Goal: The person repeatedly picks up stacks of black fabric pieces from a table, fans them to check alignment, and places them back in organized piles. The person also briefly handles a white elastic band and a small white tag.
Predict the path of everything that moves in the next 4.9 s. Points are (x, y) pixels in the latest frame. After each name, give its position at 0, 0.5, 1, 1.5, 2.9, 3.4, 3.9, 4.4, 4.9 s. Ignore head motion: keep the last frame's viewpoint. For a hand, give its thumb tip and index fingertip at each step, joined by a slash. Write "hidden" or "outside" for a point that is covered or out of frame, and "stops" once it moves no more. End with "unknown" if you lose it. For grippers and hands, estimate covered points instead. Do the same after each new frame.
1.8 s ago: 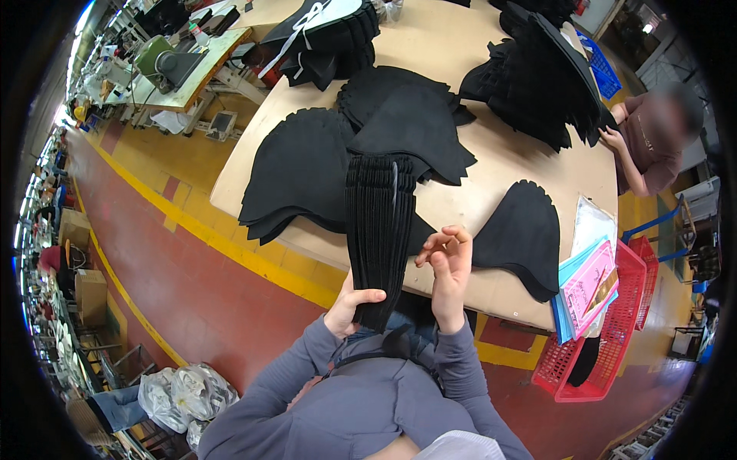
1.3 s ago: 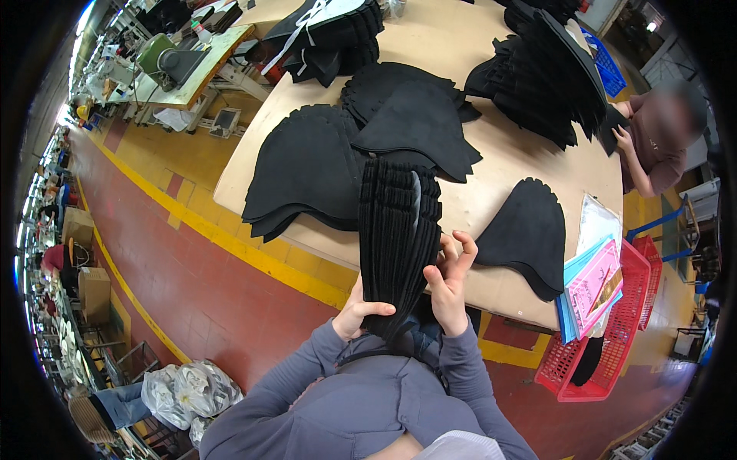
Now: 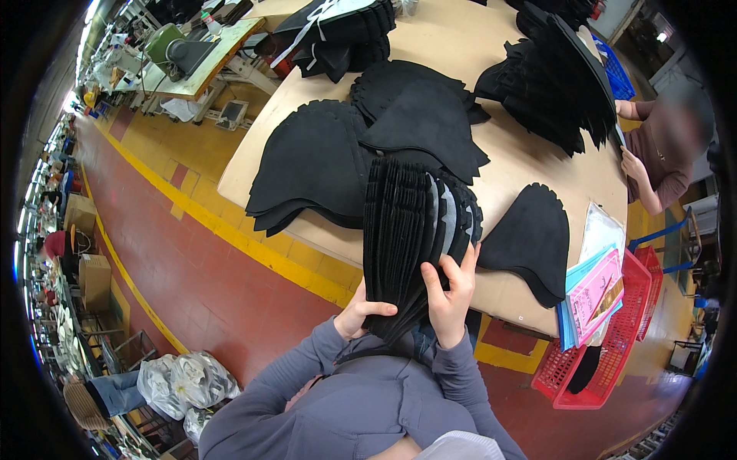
thick stack of black fabric pieces: (412, 239) (413, 241) (412, 244) (416, 242) (424, 244) (425, 245) (424, 245) (439, 245) (470, 261)
thin bunch of black fabric pieces: hidden hidden hidden hidden hidden hidden hidden (396, 242) (422, 241)
left hand: (394, 312)/(397, 266) (391, 312)/(398, 270) (387, 314)/(396, 272) (390, 313)/(398, 276) (394, 319)/(393, 267) (395, 322)/(392, 261) (396, 322)/(392, 263) (421, 323)/(389, 255) (404, 309)/(402, 258)
right hand: (423, 267)/(434, 254) (417, 266)/(427, 249) (412, 265)/(431, 241) (414, 269)/(415, 263) (410, 270)/(411, 263) (410, 272)/(410, 260) (386, 273)/(408, 265) (424, 281)/(475, 255) (458, 304)/(517, 269)

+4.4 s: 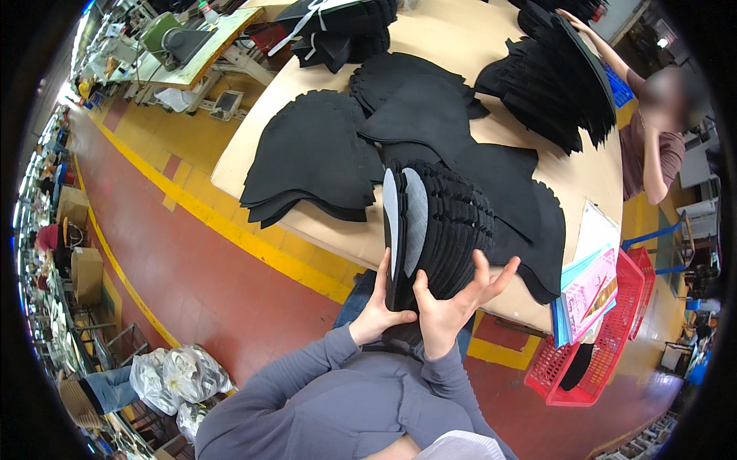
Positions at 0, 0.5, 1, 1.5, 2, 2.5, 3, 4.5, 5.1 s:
thick stack of black fabric pieces: (438, 239) (467, 256) (490, 273) (486, 279) (489, 286) (501, 284) (530, 236) (499, 254) (479, 267)
thin bunch of black fabric pieces: (393, 236) (419, 235) (310, 157) (316, 155) stops
single black fabric piece: (500, 182) (500, 182) (500, 182) (502, 180) (461, 121) (431, 117) stops
left hand: (418, 318)/(386, 249) (401, 303)/(398, 252) (259, 160)/(253, 158) (478, 191)/(477, 184) (459, 139)/(450, 96) (456, 297)/(468, 254) (508, 223)/(481, 201) (470, 253)/(461, 237) (394, 208)/(391, 190)
right hand: (422, 276)/(475, 250) (455, 299)/(515, 265) (496, 319)/(516, 297) (487, 319)/(515, 301) (490, 324)/(526, 301) (502, 314)/(533, 290) (557, 243)/(558, 246) (518, 290)/(514, 274) (589, 344)/(590, 339)

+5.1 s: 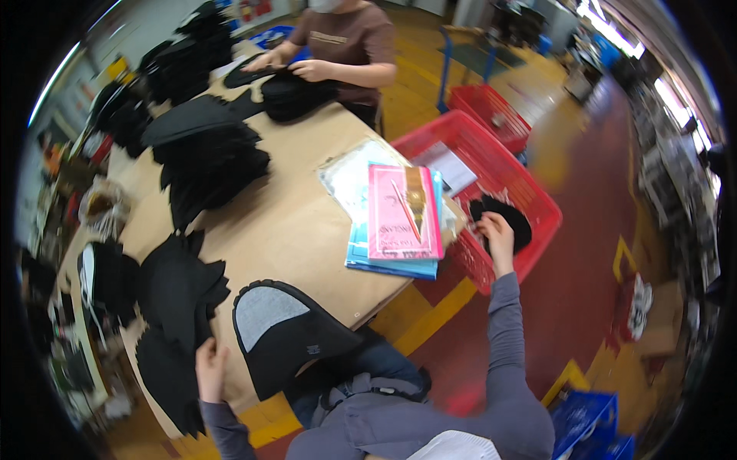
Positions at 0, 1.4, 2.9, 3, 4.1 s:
thick stack of black fabric pieces: (286, 333) (286, 333) (286, 333) (286, 333) (336, 367)
white elastic band: hidden hidden (311, 355) (308, 351) (344, 370)
left hand: (228, 351)/(219, 342) (200, 380)/(195, 368) (271, 387)/(274, 384) (266, 385)/(269, 382) (306, 391)/(312, 385)
right hand: (482, 221)/(479, 216) (481, 183)/(480, 191) (356, 324)/(359, 325) (357, 317)/(360, 319) (373, 341)/(365, 342)

